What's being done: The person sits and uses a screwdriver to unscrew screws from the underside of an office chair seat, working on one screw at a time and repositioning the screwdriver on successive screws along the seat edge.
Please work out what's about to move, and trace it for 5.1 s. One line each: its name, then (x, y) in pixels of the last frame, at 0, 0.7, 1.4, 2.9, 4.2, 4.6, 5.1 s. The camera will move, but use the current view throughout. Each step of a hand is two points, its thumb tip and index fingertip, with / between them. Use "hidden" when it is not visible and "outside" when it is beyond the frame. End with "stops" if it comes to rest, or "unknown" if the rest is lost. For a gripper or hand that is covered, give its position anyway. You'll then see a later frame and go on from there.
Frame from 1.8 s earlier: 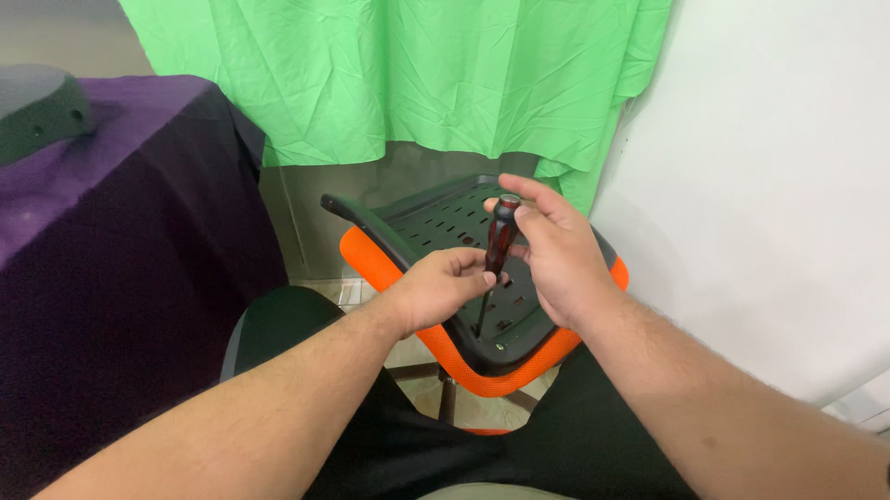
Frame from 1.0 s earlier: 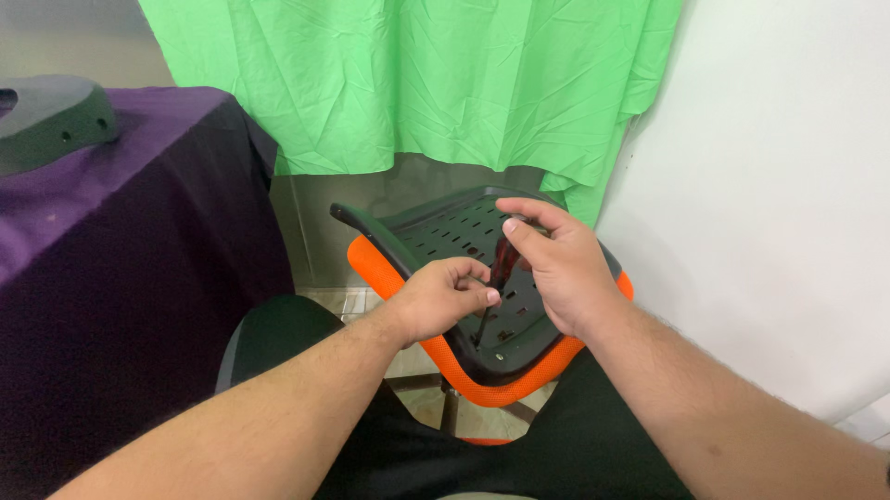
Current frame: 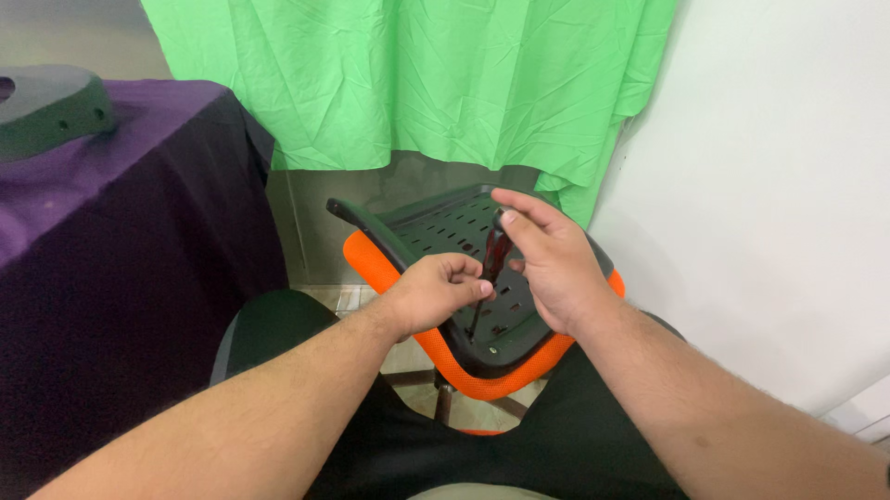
left hand: (488, 289)/(489, 286) (491, 291)/(490, 284) (491, 296)/(487, 286) (487, 284)/(497, 279) (494, 280)/(508, 275) (490, 281)/(498, 276) (488, 278)/(500, 275)
right hand: (510, 218)/(494, 199) (504, 213)/(488, 196) (508, 215)/(491, 197) (517, 216)/(501, 196) (523, 213)/(504, 194) (521, 211)/(507, 191) (521, 211)/(509, 187)

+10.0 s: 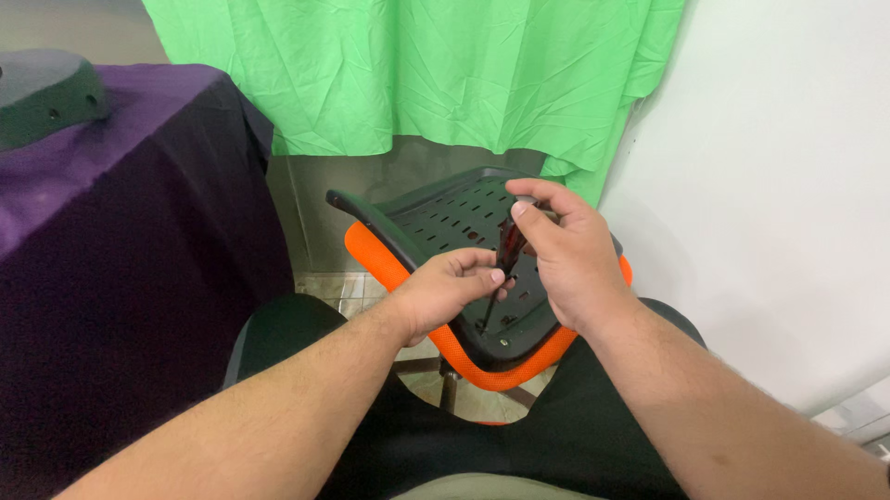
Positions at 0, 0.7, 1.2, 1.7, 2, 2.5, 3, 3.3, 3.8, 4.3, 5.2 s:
left hand: (498, 274)/(509, 269) (498, 276)/(508, 271) (502, 306)/(495, 291) (476, 328)/(465, 319) (482, 333)/(462, 327) (485, 325)/(483, 311) (504, 272)/(512, 259) (502, 267)/(513, 263) (503, 274)/(505, 265) (501, 267)/(507, 264) (506, 264)/(509, 263)
right hand: (522, 201)/(507, 185) (531, 195)/(514, 185) (532, 199)/(522, 175) (527, 205)/(512, 182) (509, 214)/(507, 180) (526, 203)/(510, 181) (530, 198)/(521, 178) (537, 199)/(523, 178) (531, 194)/(518, 177) (536, 191)/(519, 174) (544, 190)/(524, 178)

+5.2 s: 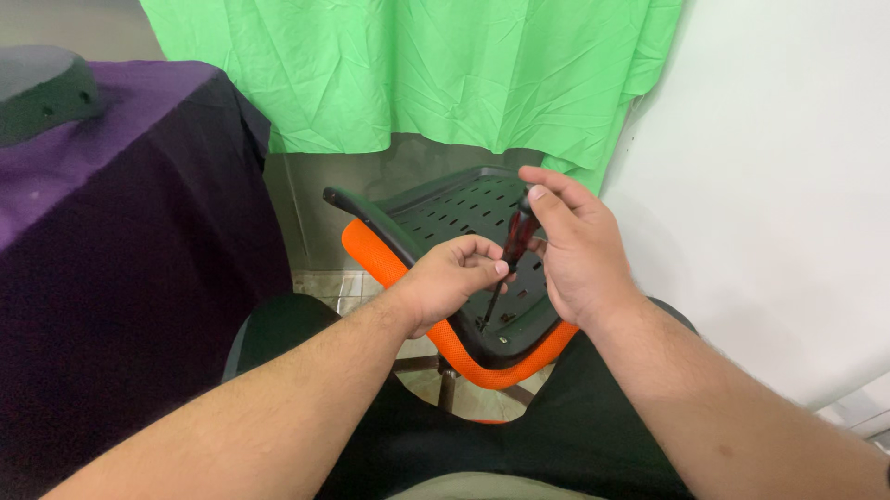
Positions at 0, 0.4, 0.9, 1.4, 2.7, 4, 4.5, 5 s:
right hand: (543, 188)/(523, 175) (541, 191)/(527, 174) (546, 187)/(530, 171) (546, 186)/(532, 176) (545, 187)/(527, 184) stops

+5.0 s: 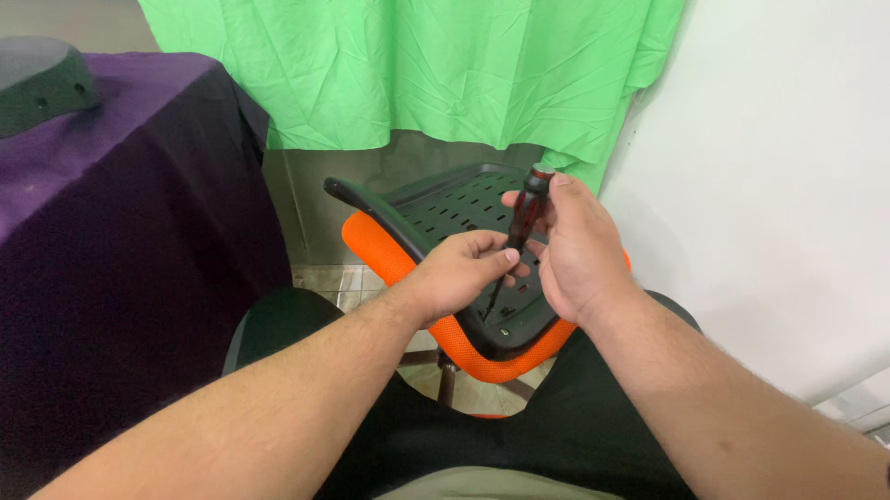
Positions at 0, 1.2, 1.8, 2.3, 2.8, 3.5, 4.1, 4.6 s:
right hand: (561, 182)/(536, 184) (548, 184)/(530, 183) (550, 184)/(528, 178) (554, 180)/(532, 176) (551, 179)/(533, 165) (543, 181)/(530, 167) (549, 178)/(530, 169) (552, 180)/(533, 170)

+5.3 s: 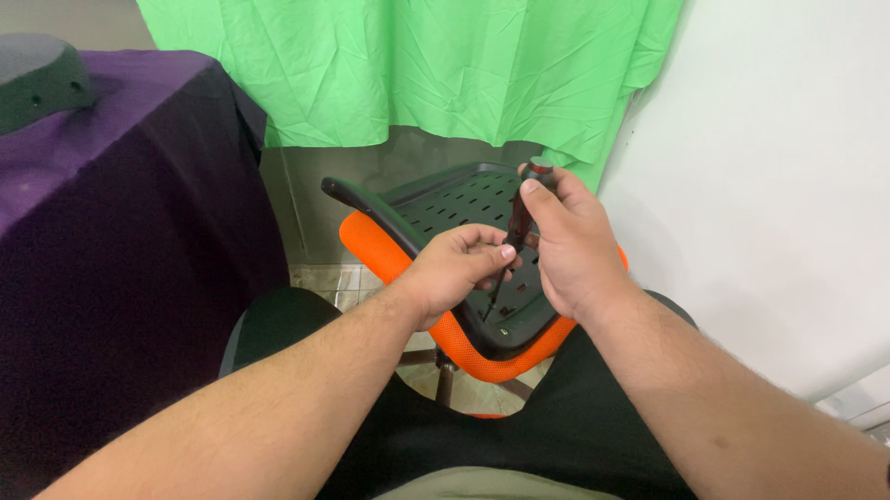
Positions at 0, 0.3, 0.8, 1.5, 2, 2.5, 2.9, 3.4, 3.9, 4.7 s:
red and black screwdriver: (517, 228) (519, 228) (514, 227) (517, 228) (504, 220) (494, 221) (486, 221) (472, 223) (464, 223) (455, 220)
left hand: (511, 248)/(518, 246) (513, 247)/(517, 242) (511, 250)/(522, 245) (502, 252)/(517, 245) (495, 247)/(496, 236) (498, 252)/(494, 239) (497, 254)/(497, 235) (495, 255)/(488, 235) (490, 248)/(479, 237) (469, 218)/(471, 214)
right hand: (540, 178)/(525, 169) (547, 174)/(530, 166) (541, 182)/(526, 170) (544, 183)/(518, 167) (480, 303)/(489, 301) (487, 308)/(500, 312) (489, 309)/(488, 307) (492, 308)/(484, 294) (488, 310)/(495, 308) (489, 308)/(489, 294)

